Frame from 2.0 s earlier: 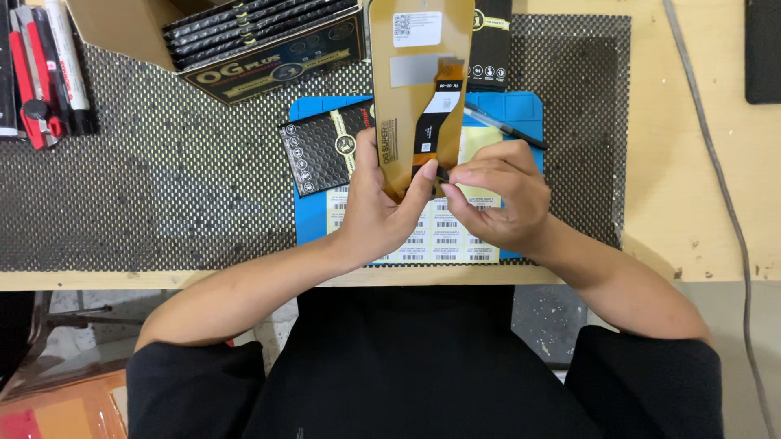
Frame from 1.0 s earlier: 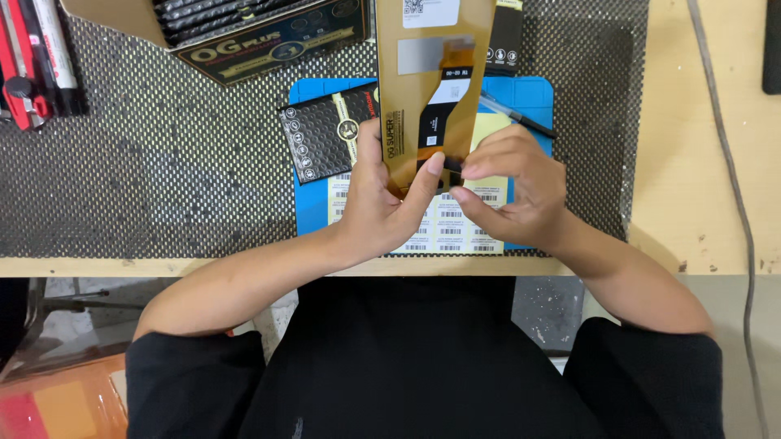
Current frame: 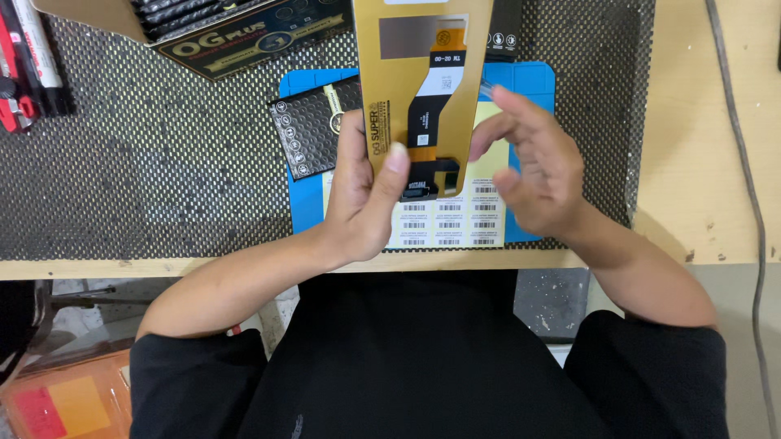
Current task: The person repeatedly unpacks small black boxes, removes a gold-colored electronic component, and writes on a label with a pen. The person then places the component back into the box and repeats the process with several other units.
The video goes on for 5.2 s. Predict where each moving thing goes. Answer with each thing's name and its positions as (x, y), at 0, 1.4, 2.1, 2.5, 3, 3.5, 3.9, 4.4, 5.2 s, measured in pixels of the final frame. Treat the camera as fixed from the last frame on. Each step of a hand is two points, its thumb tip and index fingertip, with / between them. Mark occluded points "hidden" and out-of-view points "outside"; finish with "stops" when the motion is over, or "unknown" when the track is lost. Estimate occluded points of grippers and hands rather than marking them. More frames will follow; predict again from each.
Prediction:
gold phone screen with flex cable: (419, 78) (529, 70) (504, 76) (495, 74) (506, 70) (522, 66) (510, 63) (513, 51) (592, 9)
left hand: (396, 151)/(404, 123) (455, 215)/(471, 169) (476, 220)/(484, 210) (473, 218)/(476, 215) (468, 209)/(477, 201) (447, 179)/(465, 212) (446, 191)/(452, 220) (477, 206)/(477, 189) (467, 205)/(481, 158)
right hand: (500, 173)/(491, 95) (528, 172)/(523, 175) (524, 153)/(512, 154) (521, 153)/(509, 155) (529, 151)/(522, 159) (533, 147)/(523, 156) (521, 144)/(502, 146) (531, 137)/(514, 140) (606, 75)/(587, 110)

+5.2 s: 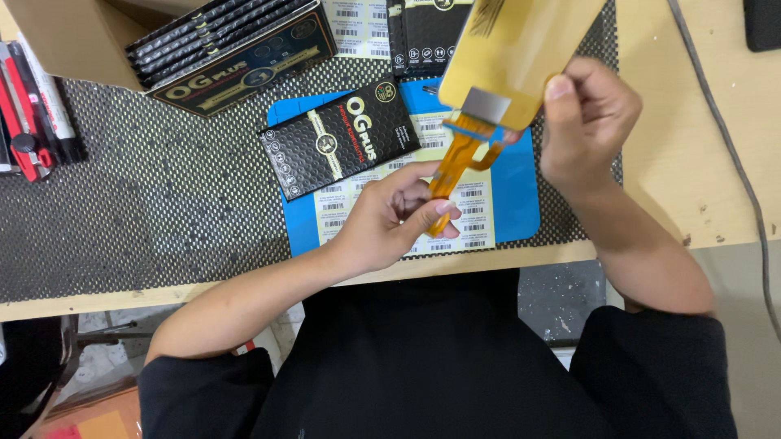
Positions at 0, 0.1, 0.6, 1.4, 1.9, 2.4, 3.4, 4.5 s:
gold phone screen with flex cable: (535, 18) (540, 17) (516, 48) (451, 76) (405, 116) (403, 130) (404, 70) (434, 60)
clear printed protective film: hidden hidden hidden hidden hidden hidden (404, 70) (424, 112)
left hand: (445, 209)/(455, 164) (449, 214)/(453, 160) (451, 258)/(459, 231) (438, 259)/(439, 229) (426, 200)/(433, 198) (424, 197)/(425, 202) (323, 110)/(340, 103) (397, 144)/(387, 119)
right hand: (559, 76)/(549, 109) (567, 64)/(546, 83) (564, 54)/(542, 79) (483, 122)/(479, 139) (451, 153)/(452, 177) (452, 160)/(440, 177) (518, 80)/(521, 56) (441, 170)/(449, 174)

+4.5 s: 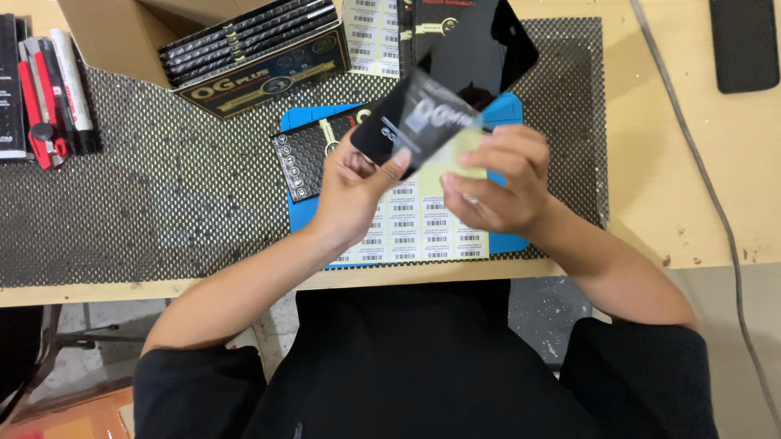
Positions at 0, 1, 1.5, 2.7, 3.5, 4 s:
gold phone screen with flex cable: (445, 79) (454, 64) (452, 60) (413, 47) (453, 163) (455, 158)
clear printed protective film: (433, 126) (461, 177) (444, 190) (426, 169) (469, 143) (467, 148)
left hand: (408, 152)/(399, 130) (389, 169)/(373, 107) (391, 166)/(371, 111) (380, 149)/(336, 66) (405, 162)/(427, 138) (383, 129)/(385, 161)
right hand: (446, 179)/(454, 184) (581, 170)/(561, 144) (543, 185)/(545, 176) (534, 185)/(531, 180) (569, 94)/(563, 98) (575, 125)/(577, 129)

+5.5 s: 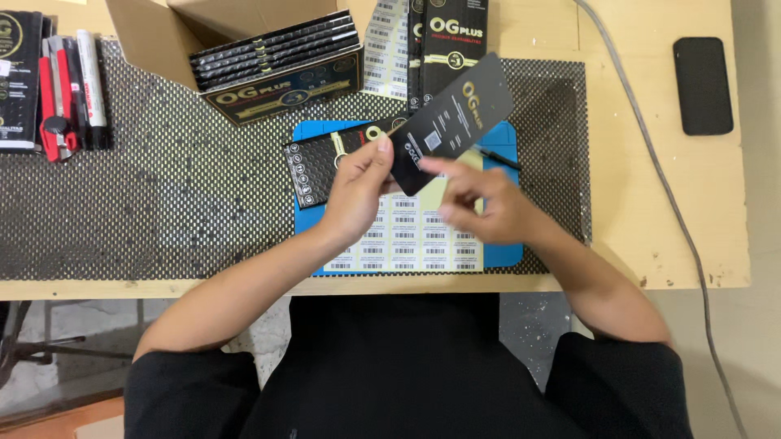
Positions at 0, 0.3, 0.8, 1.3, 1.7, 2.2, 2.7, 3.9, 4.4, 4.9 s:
gold phone screen with flex cable: (449, 122) (454, 121) (448, 115) (443, 117) (477, 164) (472, 183) (374, 105) (392, 118) stops
clear printed protective film: (449, 122) (454, 121) (448, 115) (443, 117) (477, 164) hidden hidden hidden hidden hidden
left hand: (385, 141)/(416, 144) (395, 154)/(415, 140) (378, 145)/(401, 125) (365, 129)/(394, 134) (397, 140)/(430, 163) (443, 220)/(428, 228) (388, 136)/(390, 129) (400, 148)/(407, 137) stops
right hand: (452, 194)/(442, 153) (428, 212)/(406, 170) (476, 154)/(466, 102) (509, 125)/(544, 64) (534, 173)/(536, 146) (499, 157)/(508, 156) (443, 170)/(443, 158) (431, 166)/(434, 155) (433, 172)/(432, 158) (451, 180)/(442, 172)

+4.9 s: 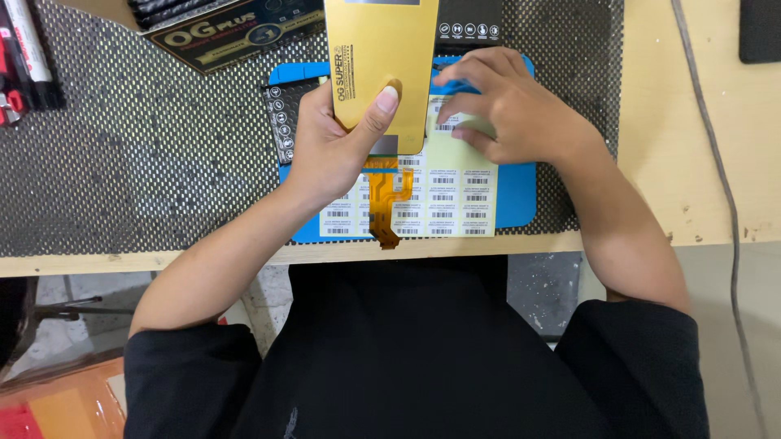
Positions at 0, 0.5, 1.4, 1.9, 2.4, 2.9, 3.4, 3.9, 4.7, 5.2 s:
gold phone screen with flex cable: (381, 55) (400, 56) (455, 121) (455, 122) (460, 116) (431, 141) (404, 133) (399, 124) (437, 143) (437, 142)
clear pen with black grip: (499, 80) (499, 80) (499, 80) (499, 80) (499, 80) (500, 91) (501, 97) (553, 76) (518, 103) (513, 106)
white barcode sticker: (451, 122) (479, 109) (484, 112) (477, 104) (471, 98) (433, 123) (399, 108) (398, 94) (422, 125) (421, 126)
left hand: (390, 94)/(402, 80) (409, 114)/(410, 96) (450, 169)/(451, 135) (451, 171)/(452, 136) (449, 167)/(450, 131) (439, 148)/(439, 105) (406, 108)/(414, 98) (372, 87)/(405, 83) (427, 136)/(437, 127) (427, 137)/(437, 125)
right hand: (456, 132)/(446, 122) (471, 140)/(487, 104) (482, 104)/(490, 70) (476, 96)/(491, 75) (466, 86)/(521, 63) (466, 121)/(466, 86) (512, 127)/(522, 96) (522, 118)/(517, 112) (449, 94)/(475, 115) (445, 95)/(469, 115)

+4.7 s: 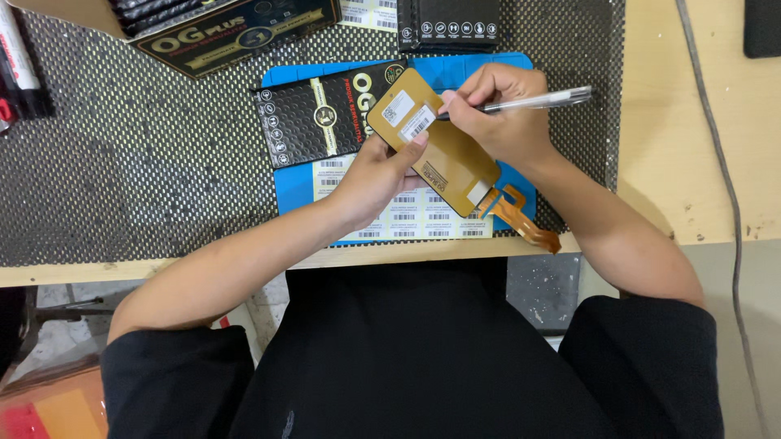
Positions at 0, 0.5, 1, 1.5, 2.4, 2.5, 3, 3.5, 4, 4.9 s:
gold phone screen with flex cable: (433, 143) (433, 142) (432, 142) (431, 141) (431, 146) (425, 144) (425, 151) (509, 82) (531, 6) hidden
black OG Plus bubble sleeve: (333, 116) (333, 116) (333, 116) (333, 116) (333, 116) (333, 116) (333, 116) (339, 107) (366, 124) (382, 104)
clear pen with black grip: (515, 104) (511, 107) (511, 107) (510, 107) (561, 73) (517, 48) (466, 118) stops
white barcode sticker: (417, 124) (416, 126) (416, 125) (414, 125) (415, 116) (417, 111) (431, 122) (529, 47) outside hidden
left hand: (423, 136)/(433, 126) (423, 138)/(433, 124) (424, 138)/(433, 125) (422, 137)/(431, 126) (412, 126)/(414, 115) (409, 121)/(415, 97) (417, 128)/(428, 109) (394, 168)/(365, 53) (432, 147)/(394, 69) (426, 149)/(384, 43)
right hand: (445, 93)/(471, 115) (441, 94)/(465, 115) (441, 93)/(468, 115) (440, 92)/(468, 112) (496, 71)/(520, 89) (489, 71)/(513, 81) (476, 113)/(478, 23) (560, 44)/outside (601, 9)/outside (446, 110)/(441, 74)

